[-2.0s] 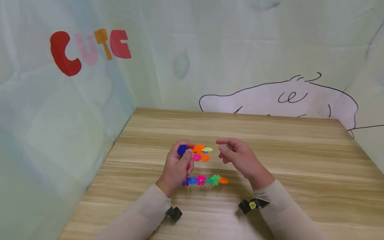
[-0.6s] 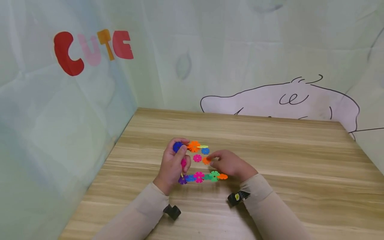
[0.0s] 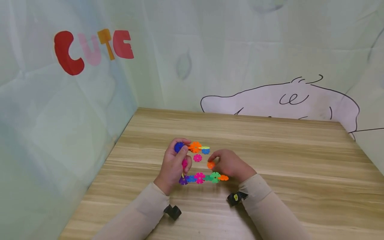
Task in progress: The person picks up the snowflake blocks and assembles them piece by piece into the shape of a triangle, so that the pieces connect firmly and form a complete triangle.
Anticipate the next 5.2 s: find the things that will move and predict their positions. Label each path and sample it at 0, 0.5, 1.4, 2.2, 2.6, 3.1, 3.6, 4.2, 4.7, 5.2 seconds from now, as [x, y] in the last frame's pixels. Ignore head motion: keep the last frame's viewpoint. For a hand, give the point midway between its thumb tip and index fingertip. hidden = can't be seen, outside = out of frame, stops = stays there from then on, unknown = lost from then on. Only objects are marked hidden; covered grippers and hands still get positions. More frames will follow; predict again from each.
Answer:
orange snowflake block: [211, 165] [215, 159] [213, 146] stops
pink snowflake block: [197, 158] [197, 158] [197, 158] [197, 158] [197, 158] [212, 162] [215, 166] [219, 148] stops
right hand: [203, 166] [206, 159] [207, 144] [205, 144] [195, 155] [207, 158] [210, 166] [209, 148] stops

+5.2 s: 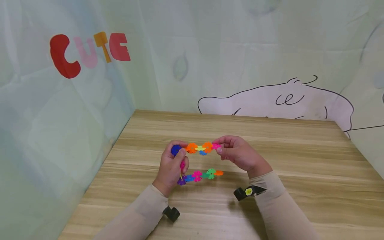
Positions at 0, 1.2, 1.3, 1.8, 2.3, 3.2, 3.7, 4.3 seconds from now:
light blue snowflake block: [203, 153] [203, 152] [205, 153] [213, 159] [218, 164] [221, 140] stops
right hand: [208, 148] [200, 152] [202, 153] [206, 159] [211, 163] [212, 139] stops

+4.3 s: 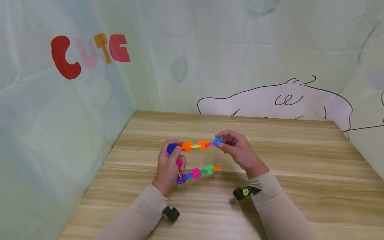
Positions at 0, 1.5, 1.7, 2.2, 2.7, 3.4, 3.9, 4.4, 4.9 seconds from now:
multicolored snowflake block assembly: [193, 159] [191, 152] [194, 152] [201, 151] [205, 152] [211, 156] [209, 151] [217, 155] [222, 165]
orange snowflake block: [203, 145] [199, 138] [202, 139] [207, 139] [211, 140] [213, 141] [205, 135] [212, 141] [217, 155]
pink snowflake block: [211, 144] [207, 136] [210, 138] [215, 135] [218, 136] [219, 136] [209, 128] [215, 135] [219, 150]
light blue snowflake block: [218, 142] [214, 134] [216, 135] [220, 130] [223, 130] [224, 131] [212, 123] [218, 130] [221, 146]
left hand: [174, 144] [171, 142] [174, 143] [181, 147] [186, 150] [194, 152] [189, 148] [199, 154] [204, 169]
right hand: [210, 140] [204, 142] [206, 137] [210, 133] [212, 132] [215, 132] [214, 149] [219, 162] [225, 170]

